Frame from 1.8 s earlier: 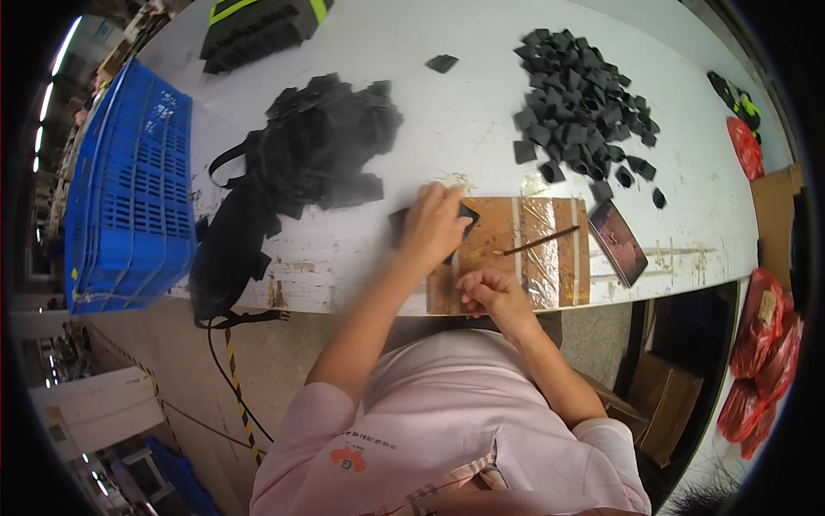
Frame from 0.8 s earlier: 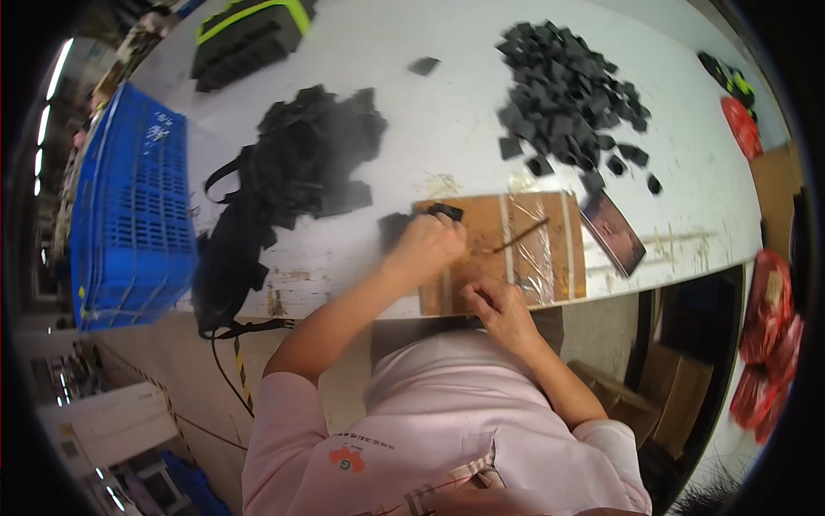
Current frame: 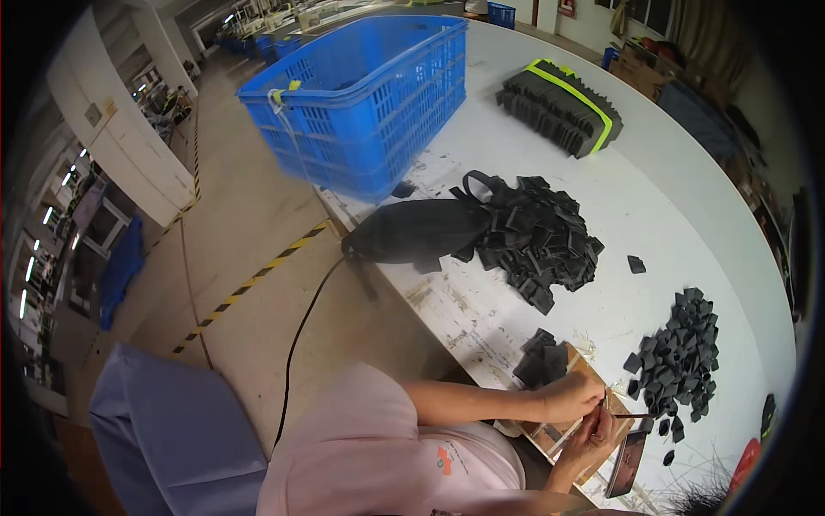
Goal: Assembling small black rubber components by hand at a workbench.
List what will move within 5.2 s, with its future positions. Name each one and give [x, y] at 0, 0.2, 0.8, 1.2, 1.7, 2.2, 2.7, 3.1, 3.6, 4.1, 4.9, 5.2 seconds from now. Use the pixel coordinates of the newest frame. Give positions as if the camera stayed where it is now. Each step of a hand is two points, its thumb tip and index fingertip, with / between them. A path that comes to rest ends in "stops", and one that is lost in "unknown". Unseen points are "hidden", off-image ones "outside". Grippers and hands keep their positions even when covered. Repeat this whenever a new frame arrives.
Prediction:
small black sleeve piece: [602, 404] [599, 416] [588, 413] [582, 417] [588, 420] [612, 422] [624, 408] [634, 410] [627, 404] [624, 405] hidden hidden
small black sleeve piece: hidden hidden hidden hidden hidden hidden hidden hidden hidden hidden [548, 360] [565, 380]
left hand: [596, 398]/[594, 400] [592, 409]/[592, 410] [580, 414]/[579, 416] [581, 415]/[580, 417] [582, 409]/[587, 402] [603, 400]/[616, 390] [621, 399]/[632, 387] [631, 395]/[642, 393] [620, 392]/[627, 391] [624, 396]/[630, 396] [550, 348]/[552, 342] [552, 386]/[558, 388]
right hand: [597, 407]/[599, 406] [598, 421]/[593, 424] [578, 428]/[584, 425] [572, 427]/[584, 423] [587, 427]/[596, 423] [634, 421]/[617, 436] [639, 405]/[622, 412] [616, 417]/[641, 410] [627, 414]/[633, 411] [624, 414]/[630, 411] [557, 404]/[539, 414] [576, 382]/[567, 381]

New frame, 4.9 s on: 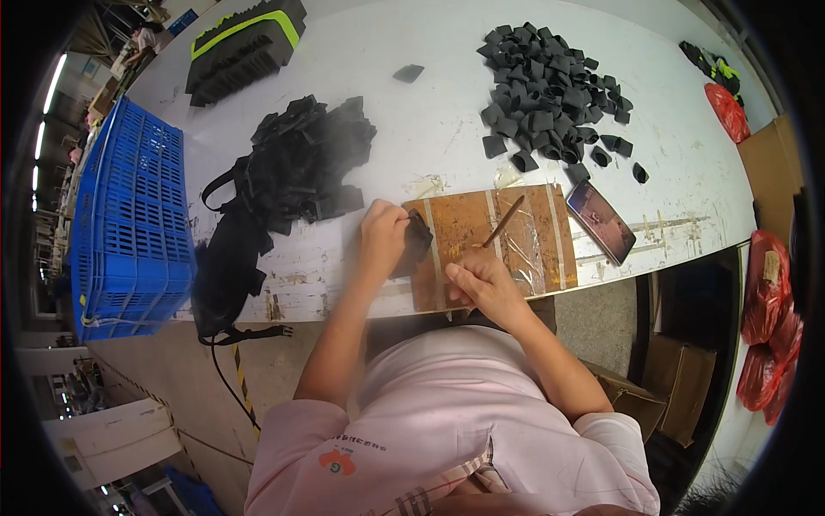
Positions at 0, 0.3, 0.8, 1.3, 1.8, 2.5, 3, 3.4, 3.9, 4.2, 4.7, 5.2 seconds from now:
small black sleeve piece: [415, 233] [431, 243] [438, 257] [433, 256] [438, 250] [495, 244] [502, 218] [502, 209] [504, 212] [486, 196] [488, 207] [488, 200]
left hand: [404, 223]/[399, 218] [426, 260]/[429, 258] [420, 259]/[425, 257] [430, 260]/[435, 260] [435, 261]/[438, 258] [474, 236]/[475, 217] [484, 203]/[488, 185] [487, 203]/[475, 171] [485, 188]/[490, 177] [444, 181]/[460, 176] [459, 199]/[466, 195] [457, 197]/[462, 181]
right hand: [448, 268]/[450, 288] [446, 231]/[436, 239] [451, 239]/[448, 248] [442, 272]/[447, 258] [449, 271]/[447, 256] [513, 233]/[508, 252] [519, 188]/[514, 215] [513, 196]/[509, 215] [489, 229]/[508, 199] [499, 223]/[513, 199] [509, 221]/[512, 210] [516, 218]/[519, 209]

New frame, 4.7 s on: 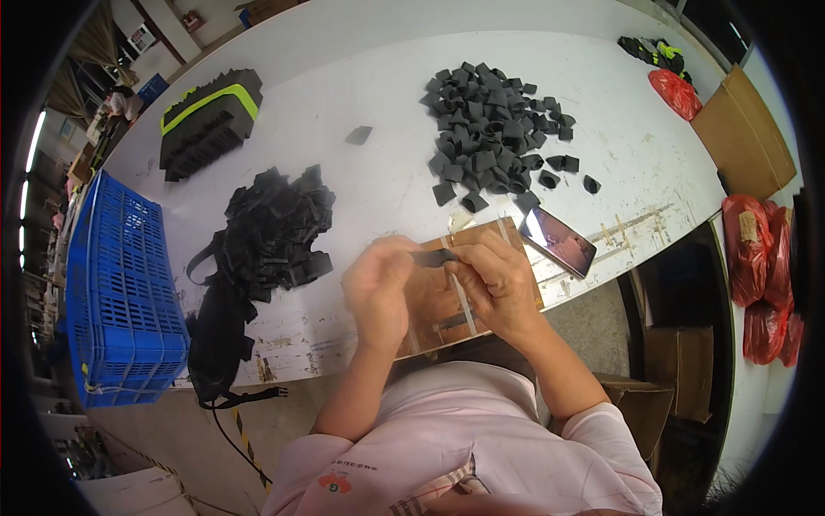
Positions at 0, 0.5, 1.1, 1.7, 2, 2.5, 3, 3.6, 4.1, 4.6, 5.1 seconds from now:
small black sleeve piece: [432, 258] [432, 251] [441, 295] [505, 236] hidden hidden hidden hidden hidden hidden hidden
small black sleeve piece: [377, 292] [377, 292] [377, 292] [377, 292] [377, 292] [387, 306] [396, 295] [430, 312] [447, 267] [453, 259] [451, 252]
left hand: [405, 256]/[411, 251] [404, 253]/[407, 237] [422, 309]/[417, 304] [363, 296]/[358, 291] [354, 298]/[348, 295] [371, 315]/[362, 307] [387, 318]/[385, 316] [415, 303]/[412, 289] [420, 263]/[432, 248] [436, 255]/[433, 238] [436, 253]/[434, 250]
right hand: [454, 266]/[453, 256] [461, 262]/[460, 254] [450, 318]/[458, 313] [522, 240]/[523, 237] [488, 270]/[481, 270] [389, 292]/[384, 298] [403, 304]/[415, 290] [443, 298]/[440, 305] [459, 241]/[458, 267] [449, 234]/[451, 257] [452, 263]/[462, 254]

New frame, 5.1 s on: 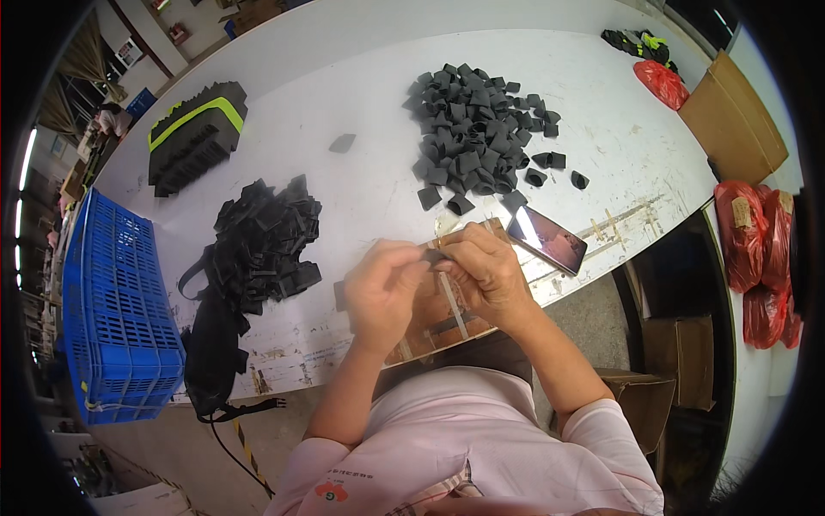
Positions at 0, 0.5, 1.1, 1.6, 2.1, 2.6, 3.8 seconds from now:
small black sleeve piece: [434, 258] [433, 263] [417, 258] [423, 269] hidden hidden hidden
small black sleeve piece: hidden hidden hidden hidden [353, 290] [409, 316] [414, 293]
left hand: [420, 260]/[418, 257] [417, 265]/[419, 254] [395, 257]/[401, 248] [400, 272]/[404, 264] [343, 291]/[330, 279] [395, 336]/[388, 327] [400, 306]/[397, 303]
right hand: [437, 269]/[446, 259] [434, 272]/[435, 260] [430, 276]/[438, 258] [441, 267]/[444, 262] [457, 275]/[453, 263] [405, 304]/[396, 313] [423, 312]/[421, 301]

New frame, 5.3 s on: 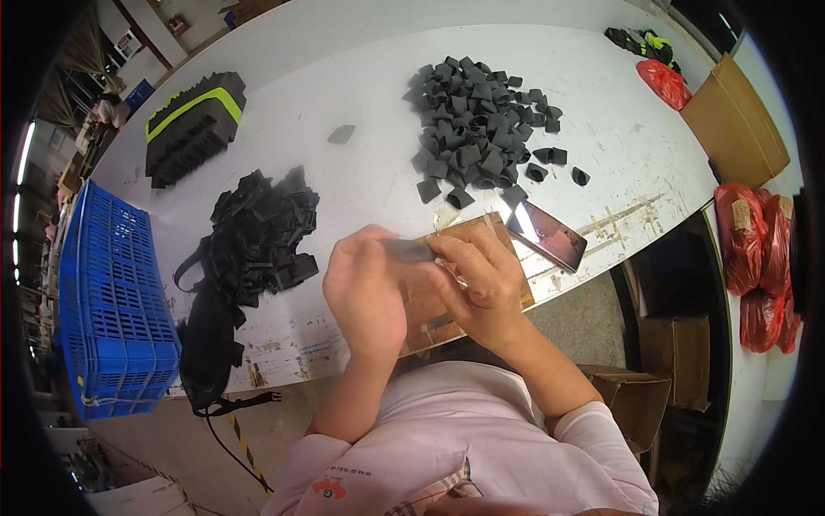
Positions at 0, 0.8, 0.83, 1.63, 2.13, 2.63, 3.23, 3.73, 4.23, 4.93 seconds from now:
small black sleeve piece: [409, 250] [437, 254] [436, 260] [399, 159] [379, 108] stops
small black sleeve piece: hidden hidden hidden [397, 295] [417, 304] [427, 306] [426, 299] [428, 264] [426, 260] [426, 256]
left hand: [374, 249]/[382, 240] [421, 255]/[416, 248] [420, 255]/[415, 249] [386, 298]/[382, 290] [390, 301]/[394, 305] [434, 309]/[431, 309] [425, 300]/[422, 287] [409, 259]/[413, 243] [423, 258]/[421, 251] [425, 259]/[421, 243]
right hand: [422, 270]/[437, 247] [443, 266]/[436, 249] [443, 268]/[435, 250] [435, 313]/[441, 314] [439, 314]/[429, 292] [428, 331]/[446, 294] [449, 296]/[445, 290] [438, 236]/[445, 261] [419, 284]/[437, 248] [446, 269]/[448, 251]

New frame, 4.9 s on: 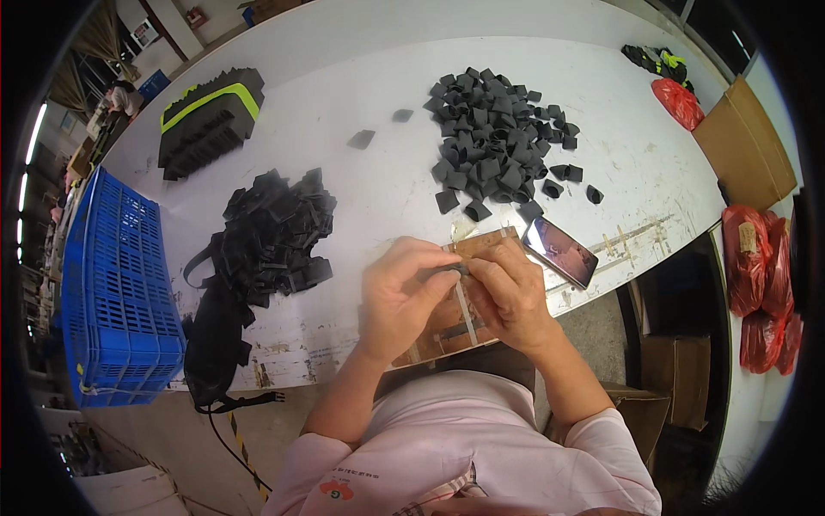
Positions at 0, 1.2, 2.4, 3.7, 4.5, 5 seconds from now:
small black sleeve piece: hidden [368, 317] [425, 326] [442, 294] [451, 305] [447, 276]
left hand: [448, 272]/[446, 256] [362, 312]/[347, 300] [428, 328]/[427, 327] [441, 310]/[437, 298] [428, 306]/[428, 299] [427, 274]/[431, 247]
right hand: [467, 282]/[471, 265] [497, 238]/[486, 246] [437, 343]/[437, 323] [453, 311]/[455, 302] [457, 304]/[457, 318] [460, 255]/[462, 275]

